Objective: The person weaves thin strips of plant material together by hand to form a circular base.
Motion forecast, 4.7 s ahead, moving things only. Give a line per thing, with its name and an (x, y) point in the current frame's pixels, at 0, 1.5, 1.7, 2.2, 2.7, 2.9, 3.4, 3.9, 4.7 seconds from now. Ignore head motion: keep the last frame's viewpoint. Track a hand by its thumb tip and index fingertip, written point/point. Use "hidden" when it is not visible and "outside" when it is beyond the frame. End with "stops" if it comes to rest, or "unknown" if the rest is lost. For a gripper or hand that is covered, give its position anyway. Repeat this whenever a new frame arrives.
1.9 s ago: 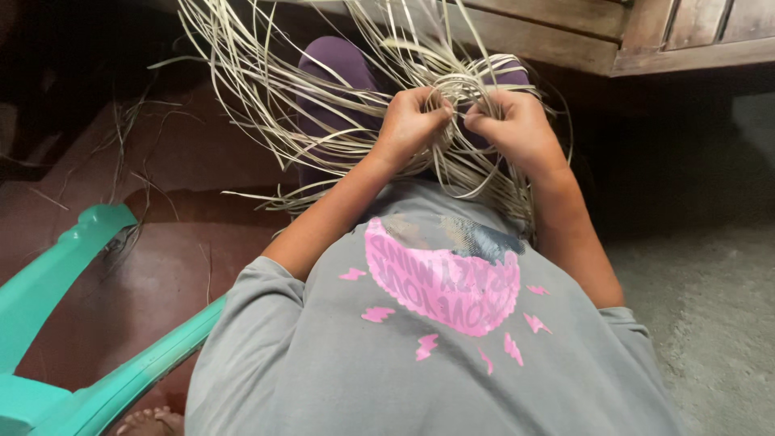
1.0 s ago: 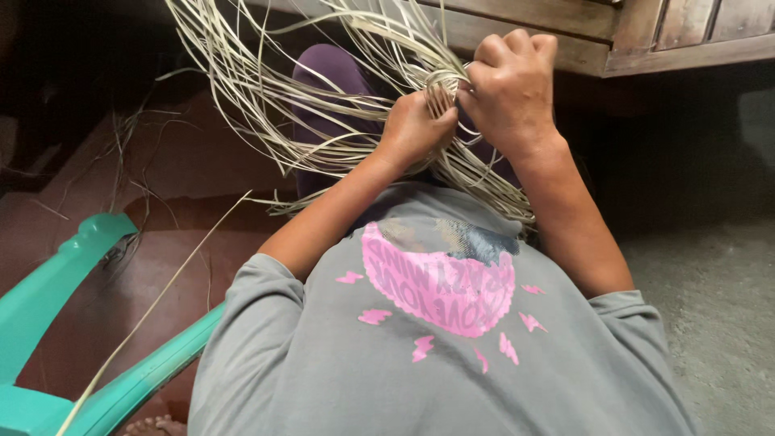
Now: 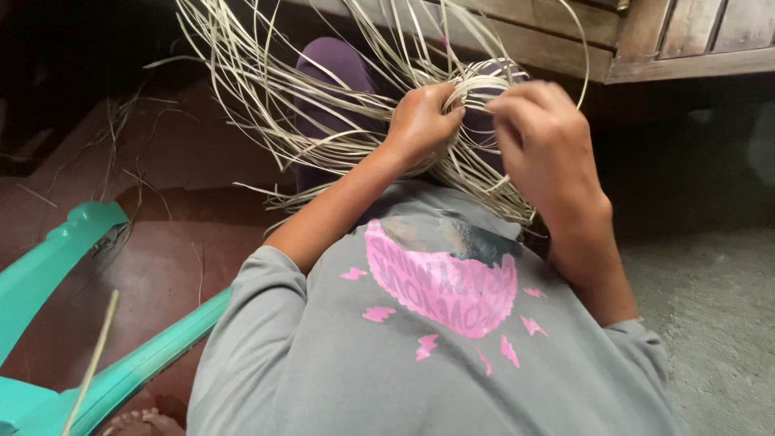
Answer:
woven base of pale plant strips: (451, 111) (440, 120) (437, 123) (433, 116) (431, 121) (429, 121) (435, 118) (437, 117) (431, 122)
left hand: (460, 110)/(452, 114) outside outside/(117, 16) (447, 155)/(426, 144) (423, 126)/(424, 124) (422, 121)/(426, 119) (431, 128)/(432, 132) (435, 133)/(432, 136) (401, 140)/(408, 137)
right hand: (492, 119)/(485, 115) (558, 209)/(552, 209) (620, 214)/(625, 223) (477, 96)/(471, 90) (445, 114)/(446, 114) (440, 106)/(445, 115) (462, 90)/(456, 85) (465, 121)/(438, 84) (459, 127)/(454, 112)

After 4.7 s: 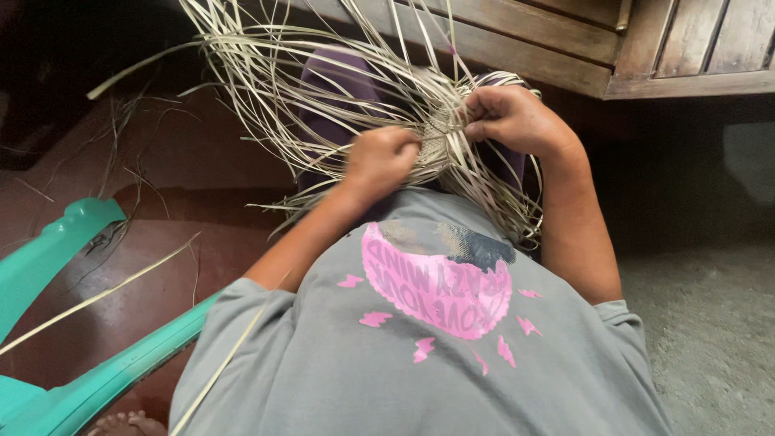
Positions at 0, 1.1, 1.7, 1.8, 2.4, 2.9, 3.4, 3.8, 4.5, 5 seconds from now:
left hand: (408, 145)/(416, 142) (455, 134)/(451, 133) (427, 136)/(434, 140) (426, 138)/(437, 145) (445, 138)/(429, 153) (450, 140)/(446, 139) (453, 132)/(442, 135) (461, 122)/(454, 116) (462, 112)/(458, 100) (450, 114)/(409, 114)
right hand: (466, 134)/(462, 119) (452, 111)/(461, 116) (463, 156)/(472, 158) (463, 157)/(471, 159) (430, 126)/(439, 128) (458, 166)/(466, 163) (544, 117)/(554, 99) (464, 144)/(459, 131) (459, 115)/(462, 104) (443, 118)/(417, 128)

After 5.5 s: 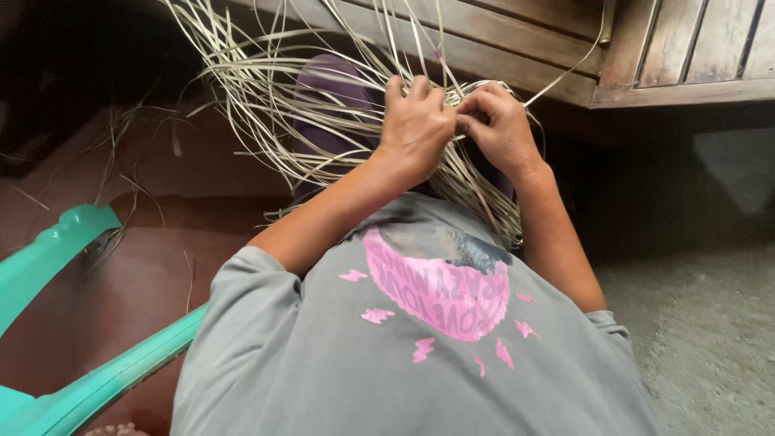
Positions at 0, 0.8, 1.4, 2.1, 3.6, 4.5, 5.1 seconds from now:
left hand: (442, 118)/(442, 119) (20, 92)/(25, 88) (432, 139)/(428, 145) (437, 149)/(437, 150) (439, 150)/(441, 156) (442, 144)/(443, 146) (445, 143)/(442, 138)
right hand: (459, 118)/(460, 116) (454, 141)/(456, 135) (457, 132)/(458, 126) (477, 122)/(479, 128) (432, 119)/(435, 118) (472, 145)/(479, 133) (454, 151)/(452, 147)

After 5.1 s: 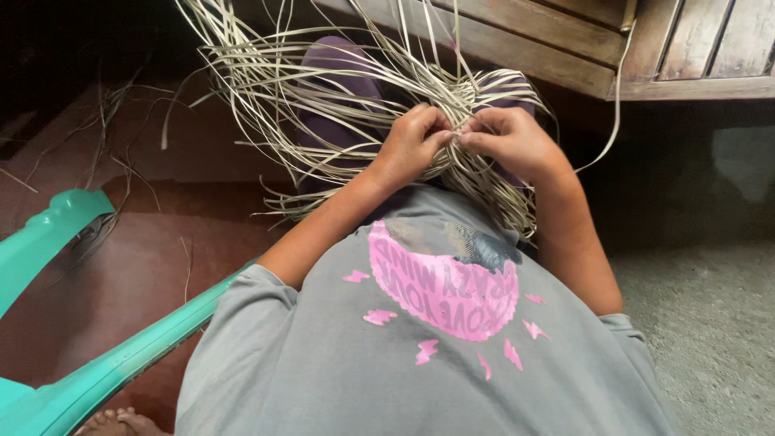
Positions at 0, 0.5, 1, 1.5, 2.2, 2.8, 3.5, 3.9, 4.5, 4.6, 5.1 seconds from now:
right hand: (462, 142)/(460, 138) (476, 89)/(475, 85) (460, 108)/(463, 109) (469, 171)/(476, 157) (451, 154)/(462, 152) (458, 108)/(465, 88) (465, 157)/(471, 139) (470, 151)/(476, 160) (471, 84)/(475, 77) (455, 104)/(460, 97) (459, 165)/(464, 151)

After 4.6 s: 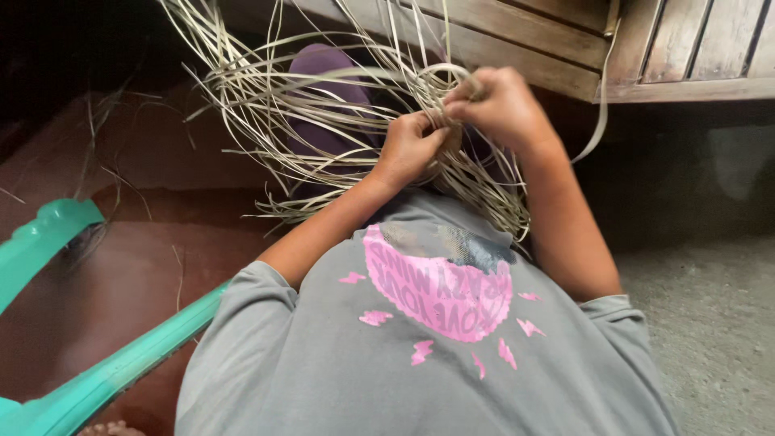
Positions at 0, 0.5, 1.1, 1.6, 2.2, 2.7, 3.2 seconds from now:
right hand: (447, 108)/(453, 101) (453, 167)/(457, 153) (465, 149)/(470, 149) (456, 134)/(463, 144) (466, 93)/(477, 86) (452, 85)/(448, 85) (484, 115)/(495, 105)

